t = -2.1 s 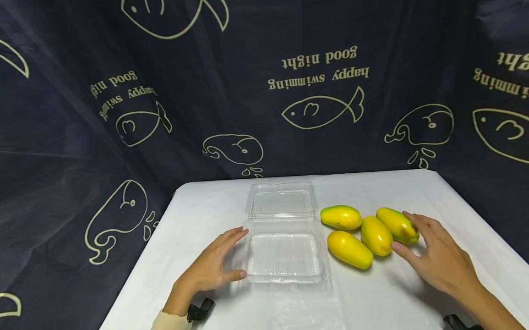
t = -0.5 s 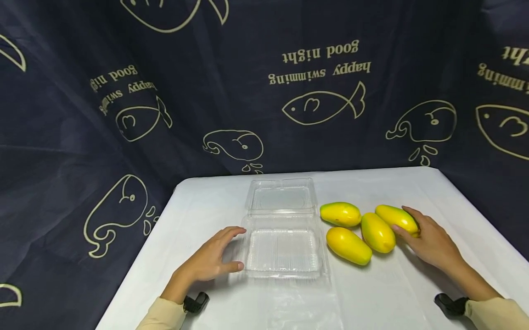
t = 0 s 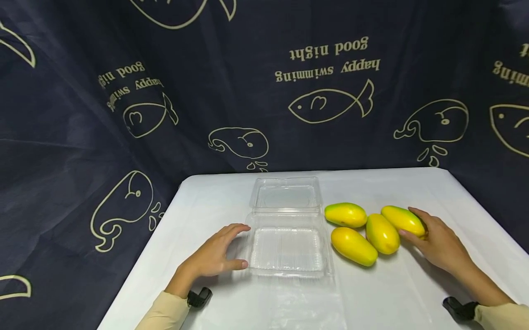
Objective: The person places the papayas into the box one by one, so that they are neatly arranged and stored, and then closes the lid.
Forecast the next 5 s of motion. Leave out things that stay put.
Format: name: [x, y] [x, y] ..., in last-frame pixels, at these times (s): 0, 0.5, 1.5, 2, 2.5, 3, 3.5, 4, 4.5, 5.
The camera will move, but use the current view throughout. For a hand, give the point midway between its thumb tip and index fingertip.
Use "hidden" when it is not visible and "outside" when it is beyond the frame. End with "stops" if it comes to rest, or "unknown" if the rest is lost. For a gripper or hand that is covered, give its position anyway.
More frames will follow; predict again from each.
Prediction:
yellow-green papaya: [404, 222] [410, 215] [360, 198] [332, 196] [304, 202] [283, 210] [275, 221] [272, 228] [271, 232] [273, 235]
right hand: [407, 219] [414, 213] [364, 197] [335, 195] [305, 203] [284, 211] [275, 222] [274, 229] [274, 233] [275, 236]

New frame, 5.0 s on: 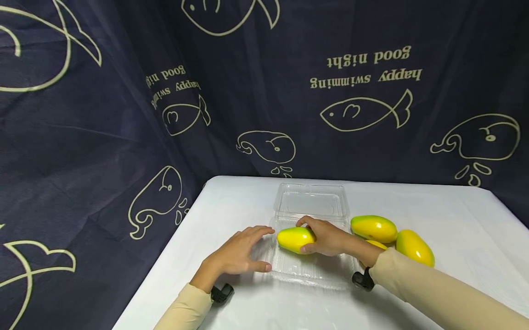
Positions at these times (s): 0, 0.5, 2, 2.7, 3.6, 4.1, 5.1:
yellow-green papaya: [376, 246] [376, 246] [376, 246] [376, 246] [376, 246] [389, 261] [391, 261]
right hand: [300, 241] [302, 240] [351, 208] [382, 227] [377, 252] [371, 254] [371, 259]

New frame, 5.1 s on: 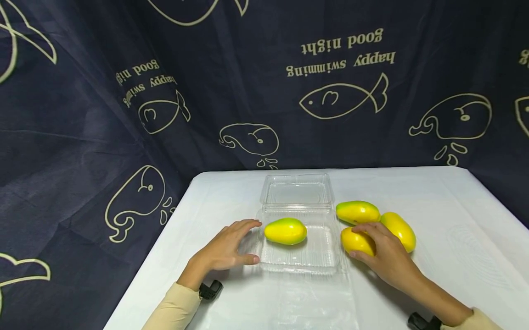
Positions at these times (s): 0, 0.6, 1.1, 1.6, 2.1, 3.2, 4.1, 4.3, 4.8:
yellow-green papaya: [361, 243] [364, 239] [363, 229] [347, 220] [318, 221] [283, 245] [277, 248] stops
right hand: [354, 244] [357, 239] [357, 228] [341, 220] [311, 222] [275, 247] [270, 249] stops

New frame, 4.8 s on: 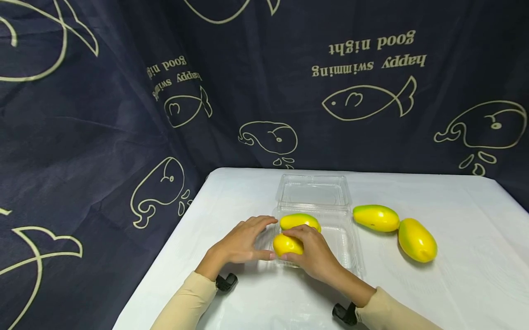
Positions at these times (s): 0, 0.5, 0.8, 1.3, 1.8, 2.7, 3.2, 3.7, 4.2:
right hand: [283, 247] [284, 247] [284, 247] [286, 247] [304, 238] [374, 204] [400, 208] [410, 216] [417, 223]

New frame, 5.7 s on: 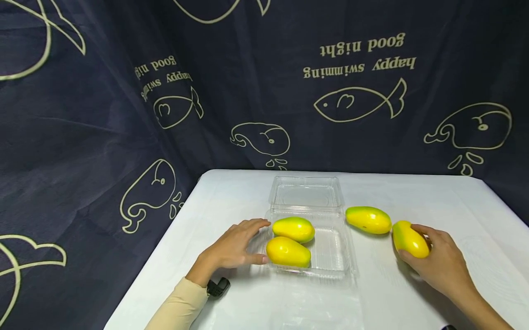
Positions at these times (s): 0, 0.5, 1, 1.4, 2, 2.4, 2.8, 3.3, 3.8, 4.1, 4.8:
yellow-green papaya: [411, 240] [412, 237] [410, 232] [404, 227] [382, 219] [358, 218] [342, 217] [329, 220] [323, 222] stops
right hand: [408, 239] [411, 235] [408, 231] [405, 228] [383, 222] [359, 221] [344, 221] [330, 224] [324, 225] stops

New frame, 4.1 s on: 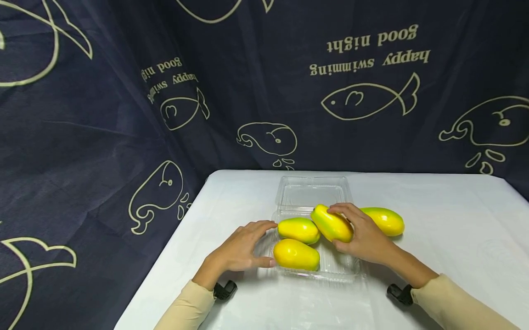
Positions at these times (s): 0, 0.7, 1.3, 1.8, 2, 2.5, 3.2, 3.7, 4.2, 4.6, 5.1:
right hand: [333, 228] [331, 230] [331, 231] [331, 232] [334, 229] [343, 221] [369, 207] [373, 212] [371, 214] [372, 217] [373, 219]

